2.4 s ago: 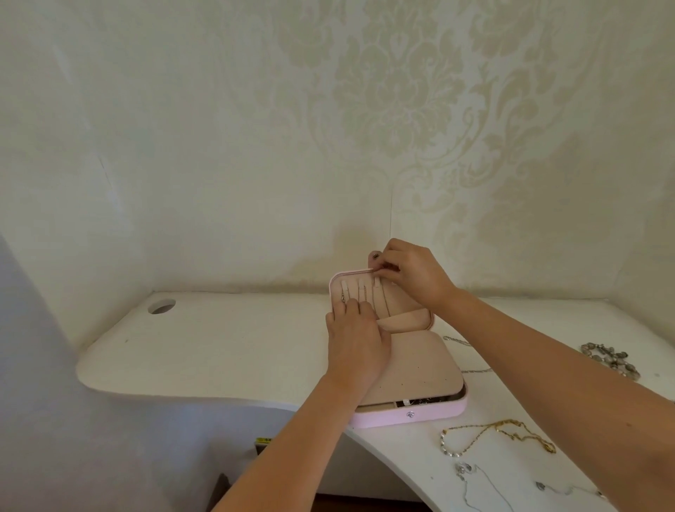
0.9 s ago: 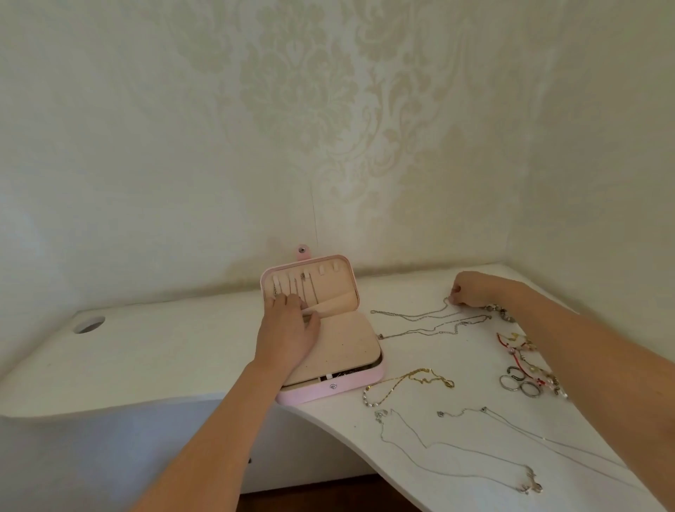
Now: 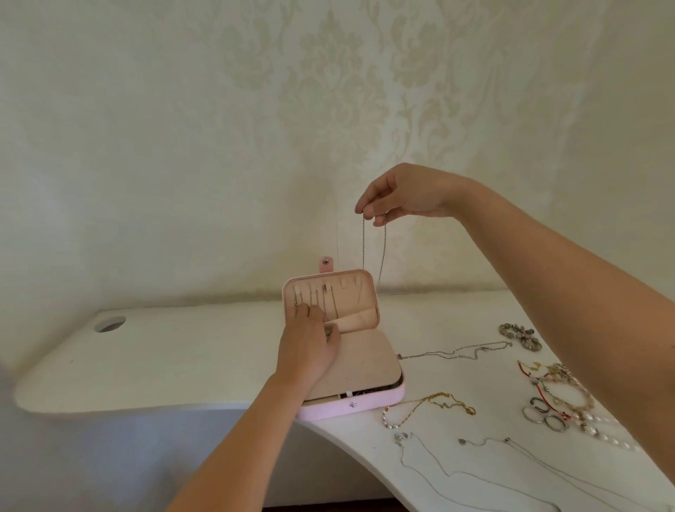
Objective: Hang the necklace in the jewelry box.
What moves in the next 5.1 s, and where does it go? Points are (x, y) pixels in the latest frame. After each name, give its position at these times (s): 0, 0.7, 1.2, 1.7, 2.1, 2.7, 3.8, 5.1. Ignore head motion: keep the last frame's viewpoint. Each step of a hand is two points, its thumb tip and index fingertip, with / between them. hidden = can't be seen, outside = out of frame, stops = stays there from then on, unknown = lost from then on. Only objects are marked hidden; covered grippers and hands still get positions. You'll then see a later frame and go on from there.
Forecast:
silver chain necklace: (373, 259) (343, 247) (349, 271) (344, 297) stops
silver necklace with small pendant: (457, 353) (457, 353) (457, 353) (457, 353) (457, 353) (457, 353) (457, 356) (448, 290)
left hand: (332, 319)/(323, 319) (331, 320)/(321, 319) (332, 319)/(322, 317) (331, 317)/(322, 314) (331, 318)/(321, 316) (330, 319)/(321, 319) (318, 326)/(320, 323) (332, 320)/(322, 321)
right hand: (367, 214)/(358, 212) (338, 193)/(329, 189) (344, 233)/(338, 229) (341, 275)/(336, 273) (340, 272)/(339, 272) (352, 279)/(350, 280) (498, 349)/(531, 352) (423, 207)/(414, 207)

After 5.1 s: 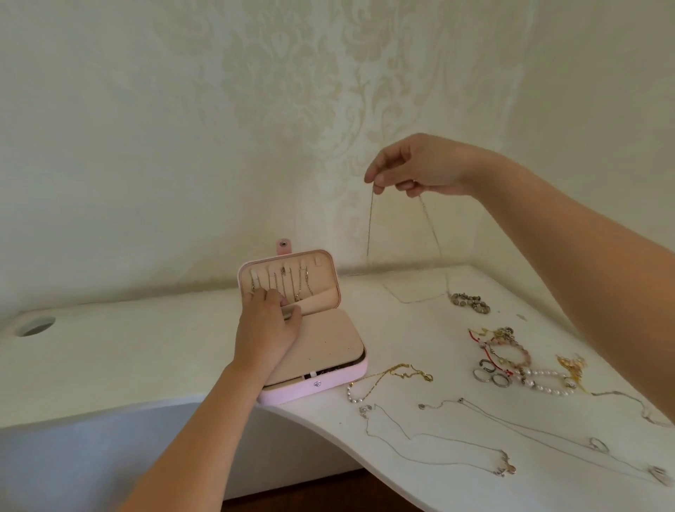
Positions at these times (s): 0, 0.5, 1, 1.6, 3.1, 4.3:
silver necklace with small pendant: (406, 259) (300, 218) (295, 224) (307, 233) (320, 274) (318, 278)
right hand: (380, 184)/(370, 184) (312, 157)/(303, 153) (280, 159)/(271, 155) (297, 168)/(290, 163) (316, 255)/(314, 253) (400, 373)/(402, 365)

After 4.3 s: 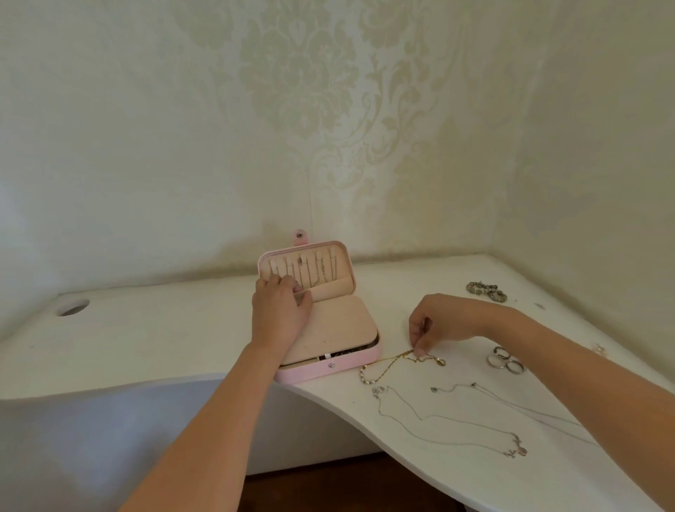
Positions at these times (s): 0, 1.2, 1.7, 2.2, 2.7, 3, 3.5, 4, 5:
gold necklace with pearls: (401, 363) (432, 314) (414, 294) (324, 265) (294, 237) (298, 246) (296, 262) (288, 272) (291, 271)
right hand: (413, 358)/(415, 350) (404, 256)/(440, 278) (398, 238)/(404, 248) (303, 212)/(318, 222) (266, 189)/(275, 195) (270, 203)/(276, 204) (290, 233)/(277, 238) (284, 253)/(278, 252) (280, 250)/(283, 250)

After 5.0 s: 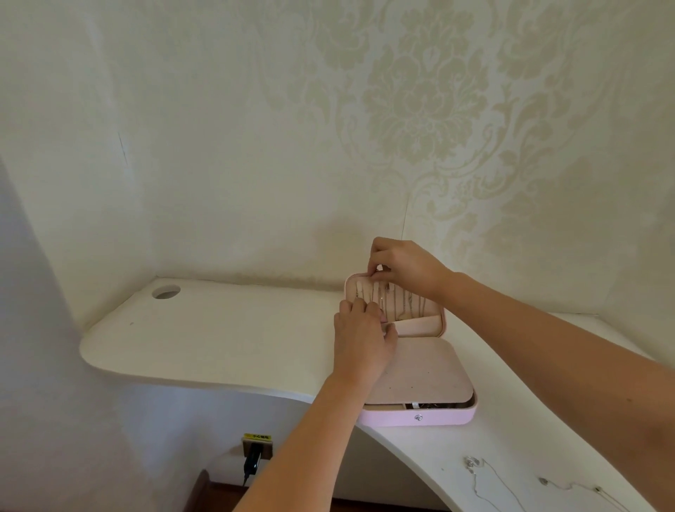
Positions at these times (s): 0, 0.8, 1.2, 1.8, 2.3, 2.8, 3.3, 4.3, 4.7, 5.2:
fine necklace with charm pendant: (488, 483) (488, 483) (488, 483) (488, 483) outside outside (581, 511) (435, 254) (406, 259) (401, 271)
right hand: (370, 275)/(372, 275) (481, 358)/(471, 359) (584, 485)/(585, 487) outside/(535, 488) (471, 467)/(476, 462) (487, 435)/(480, 432) (515, 391)/(509, 394) (433, 181)/(421, 179) (408, 196)/(398, 191) (397, 224)/(390, 215)

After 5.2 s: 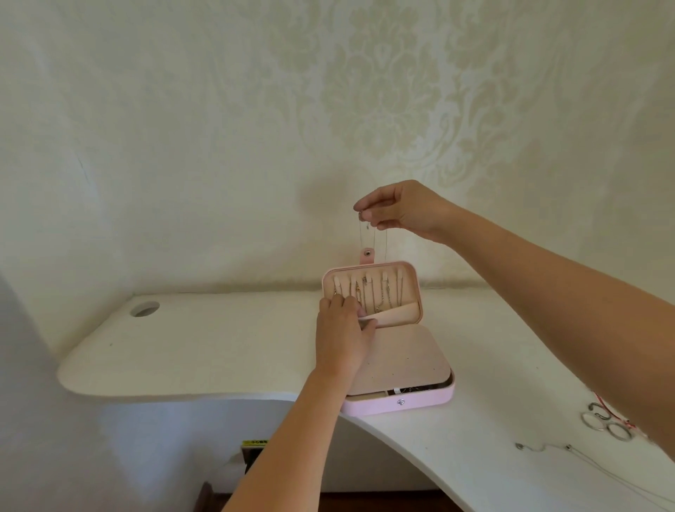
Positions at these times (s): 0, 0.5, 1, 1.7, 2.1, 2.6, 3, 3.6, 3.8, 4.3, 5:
fine necklace with charm pendant: (373, 264) (374, 290) (374, 291) (374, 293) (378, 294) (394, 305) (394, 305) hidden hidden hidden hidden
long silver necklace with pendant: (596, 468) (596, 468) (596, 468) (596, 468) (596, 468) (596, 468) (596, 468) outside outside (636, 438) (527, 304)
thin silver ring: outside outside outside outside outside outside outside outside outside outside (641, 477)
left hand: (371, 316)/(360, 313) (372, 315)/(361, 312) (372, 314)/(361, 311) (371, 314)/(360, 311) (371, 314)/(360, 312) (383, 320)/(365, 317) (400, 330)/(379, 322) (419, 340)/(398, 334) (420, 341)/(400, 337) stops
right hand: (364, 219)/(357, 210) (367, 260)/(362, 257) (369, 272)/(366, 270) (365, 269)/(368, 275) (384, 278)/(386, 284) (579, 403)/(552, 397) (571, 452)/(567, 438) (573, 443)/(582, 449) (575, 418)/(581, 420) (579, 358)/(569, 353) (517, 219)/(502, 209)

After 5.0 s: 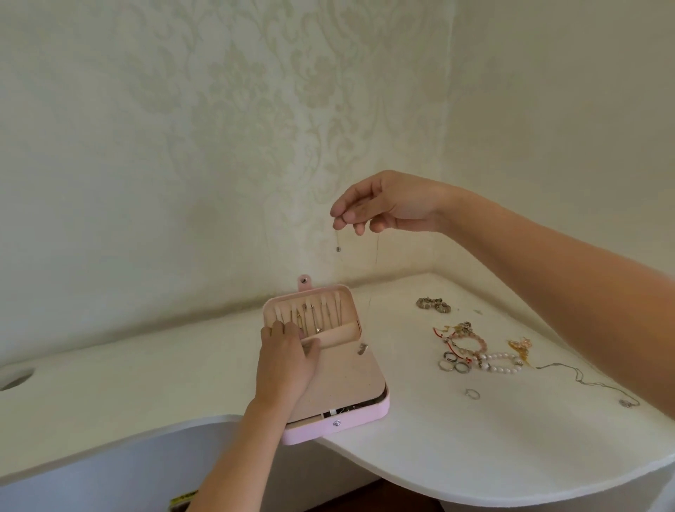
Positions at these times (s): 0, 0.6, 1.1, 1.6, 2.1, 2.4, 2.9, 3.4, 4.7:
long silver necklace with pendant: (364, 285) (329, 252) (323, 255) (331, 272) (329, 267) (332, 282) (330, 293) (323, 295) (322, 308)
right hand: (349, 223)/(336, 217) (334, 211)/(304, 191) (332, 219)/(298, 202) (338, 229)/(305, 215) (333, 227)/(299, 211) (338, 236)/(305, 236) (317, 255)/(304, 257) (312, 261)/(301, 260) (317, 283)/(314, 288)

